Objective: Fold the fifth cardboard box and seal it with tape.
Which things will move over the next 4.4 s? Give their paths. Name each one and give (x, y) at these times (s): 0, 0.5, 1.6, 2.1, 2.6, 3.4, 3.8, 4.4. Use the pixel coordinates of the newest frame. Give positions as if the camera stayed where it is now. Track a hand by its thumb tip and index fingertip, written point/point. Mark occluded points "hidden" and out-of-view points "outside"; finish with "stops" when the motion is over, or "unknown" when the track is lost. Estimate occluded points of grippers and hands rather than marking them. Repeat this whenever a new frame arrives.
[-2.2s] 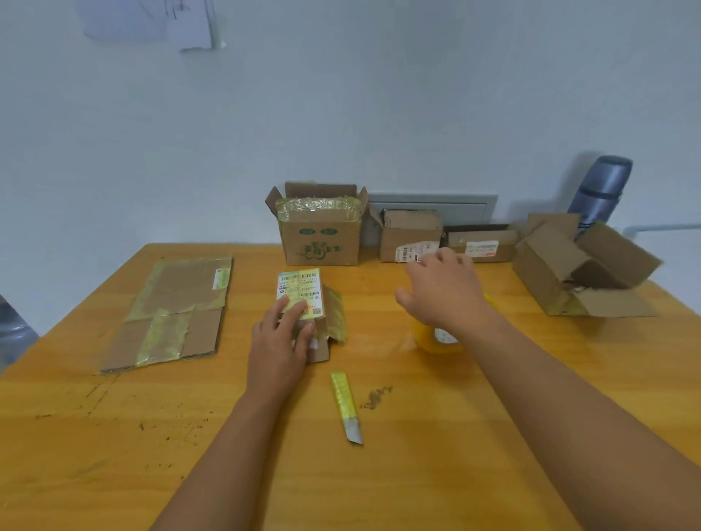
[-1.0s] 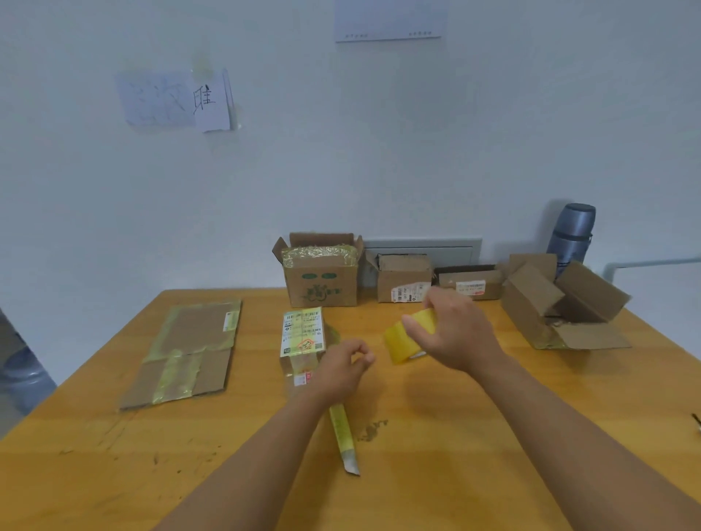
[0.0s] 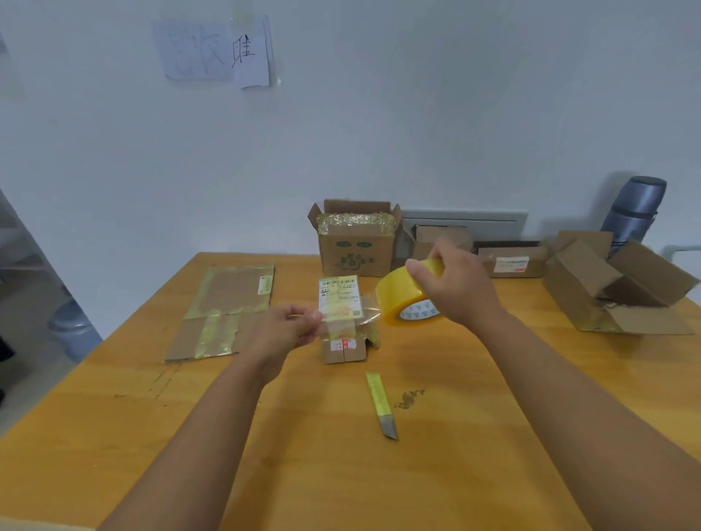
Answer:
small cardboard box with white shipping label: (344, 314) (344, 314) (344, 314) (352, 304) (346, 300) (324, 299) stops
roll of yellowish packing tape: (412, 294) (406, 304) (406, 318) (417, 322) (410, 319) (448, 323) (465, 325) (471, 321)
left hand: (318, 317)/(318, 318) (313, 315)/(312, 321) (321, 316)/(302, 320) (372, 340)/(367, 324) (363, 330)/(360, 324) (334, 325)/(330, 319) (338, 331)/(336, 323) (338, 343)/(336, 310)
right hand: (410, 260)/(430, 268) (400, 269)/(417, 276) (398, 283)/(417, 293) (410, 280)/(427, 293) (417, 328)/(423, 292) (466, 320)/(469, 292) (481, 325)/(502, 288) (367, 384)/(387, 368)

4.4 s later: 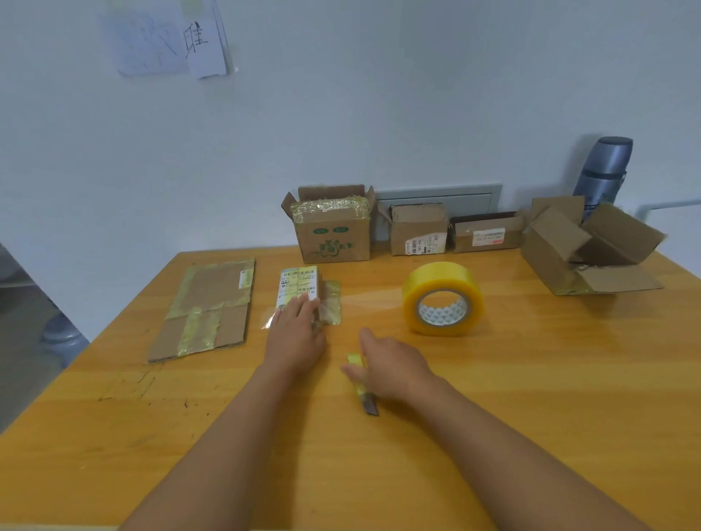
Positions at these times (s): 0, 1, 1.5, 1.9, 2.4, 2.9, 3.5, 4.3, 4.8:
yellow utility knife: (364, 389) (341, 275) (341, 280) (341, 281) (338, 282) (350, 257) (364, 389) stops
left hand: (319, 329)/(314, 296) (319, 322)/(313, 313) (317, 321)/(314, 310) (315, 324)/(315, 310) (317, 324)/(316, 309) (315, 325)/(317, 311) (313, 310)/(320, 306) (310, 305)/(317, 302) (315, 317)/(317, 305)
right hand: (346, 364)/(365, 348) (339, 270)/(339, 269) (335, 277)/(337, 270) (334, 279)/(337, 270) (332, 286)/(336, 274) (355, 255)/(352, 250) (338, 315)/(345, 319) (356, 287)/(361, 281) (378, 296)/(410, 293)

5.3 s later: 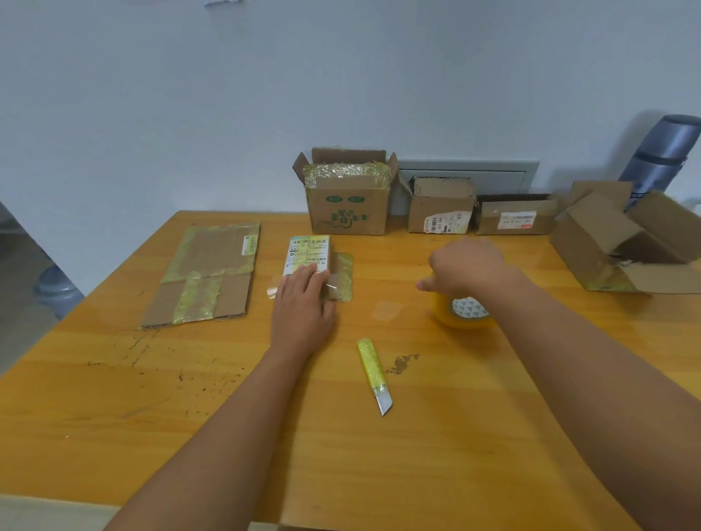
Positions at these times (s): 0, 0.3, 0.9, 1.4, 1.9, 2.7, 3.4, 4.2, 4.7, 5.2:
left hand: (325, 299)/(325, 274) (324, 301)/(325, 275) (318, 299)/(317, 269) (310, 282)/(313, 273) (293, 271)/(291, 264) (291, 280)/(296, 268) (292, 294)/(284, 269) (295, 294)/(297, 297) (311, 299)/(291, 273) (308, 294)/(309, 293)
right hand: (413, 279)/(441, 276) (392, 264)/(405, 265) (339, 278)/(344, 289) (338, 271)/(342, 261) (337, 273)/(343, 259) (318, 278)/(317, 262) (314, 293)/(312, 283) (315, 296)/(312, 286) (316, 298)/(313, 284) (331, 301)/(336, 268)

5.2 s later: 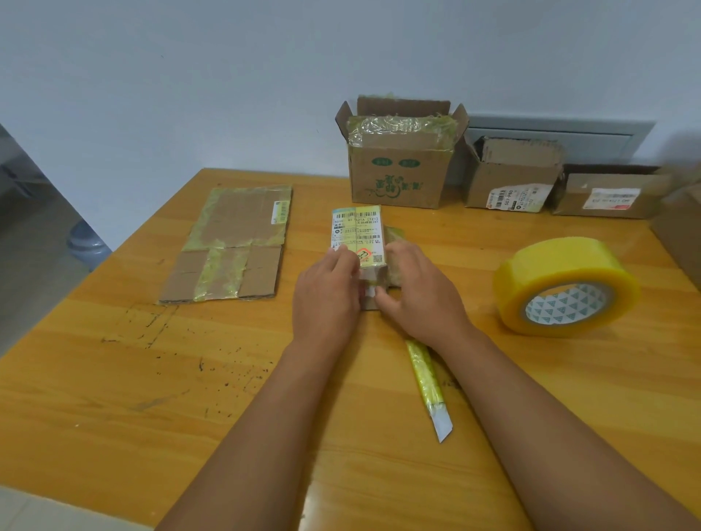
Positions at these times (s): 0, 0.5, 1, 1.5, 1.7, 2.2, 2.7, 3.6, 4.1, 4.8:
left hand: (350, 278)/(351, 277) (358, 274)/(358, 276) (354, 273)/(357, 268) (352, 278)/(345, 246) (341, 260)/(342, 249) (324, 277)/(339, 260) (335, 277)/(343, 263) (328, 273)/(342, 271) (342, 275)/(340, 272) (358, 273)/(332, 274)
right hand: (377, 288)/(384, 247) (390, 273)/(395, 281) (388, 283)/(396, 289) (388, 280)/(381, 285) (390, 266)/(382, 289) (405, 267)/(392, 272) (389, 271)/(388, 272) (394, 265)/(391, 281) (383, 268)/(389, 276) (371, 271)/(394, 276)

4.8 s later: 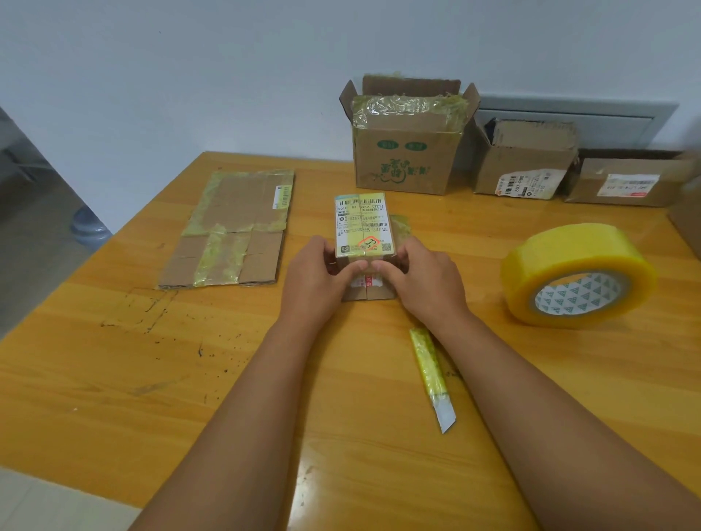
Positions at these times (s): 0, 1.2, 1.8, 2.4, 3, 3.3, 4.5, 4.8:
small cardboard box with white shipping label: (365, 240) (370, 226) (363, 226) (362, 220) (361, 223) (363, 226) (369, 232) (371, 234)
left hand: (362, 259)/(335, 260) (343, 238)/(340, 227) (329, 234)/(336, 231) (332, 234)/(335, 231) (329, 234)/(335, 229) (364, 241)/(337, 246) (354, 241)/(340, 249) (361, 243)/(350, 224)
right hand: (375, 258)/(399, 263) (406, 234)/(400, 236) (396, 232)/(402, 231) (390, 237)/(393, 218) (392, 237)/(391, 223) (381, 240)/(386, 218) (374, 247)/(383, 238) (385, 242)/(386, 237)

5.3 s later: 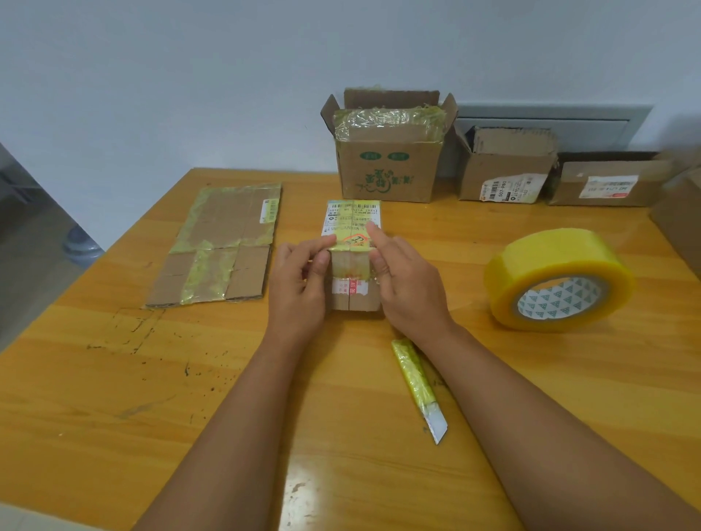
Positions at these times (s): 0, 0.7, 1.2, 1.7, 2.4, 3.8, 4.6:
small cardboard box with white shipping label: (353, 249) (350, 252) (370, 205) (362, 230) (334, 249) (311, 166) (298, 159)
left hand: (324, 252)/(332, 236) (315, 251)/(323, 244) (327, 253)/(323, 227) (328, 233)/(322, 234) (328, 250)/(310, 235) (319, 181)/(293, 167) (333, 195)/(305, 154)
right hand: (374, 250)/(368, 224) (378, 250)/(377, 254) (378, 242)/(389, 215) (391, 241)/(377, 241) (341, 276)/(342, 228) (341, 243)/(356, 224) (339, 244)/(354, 226)

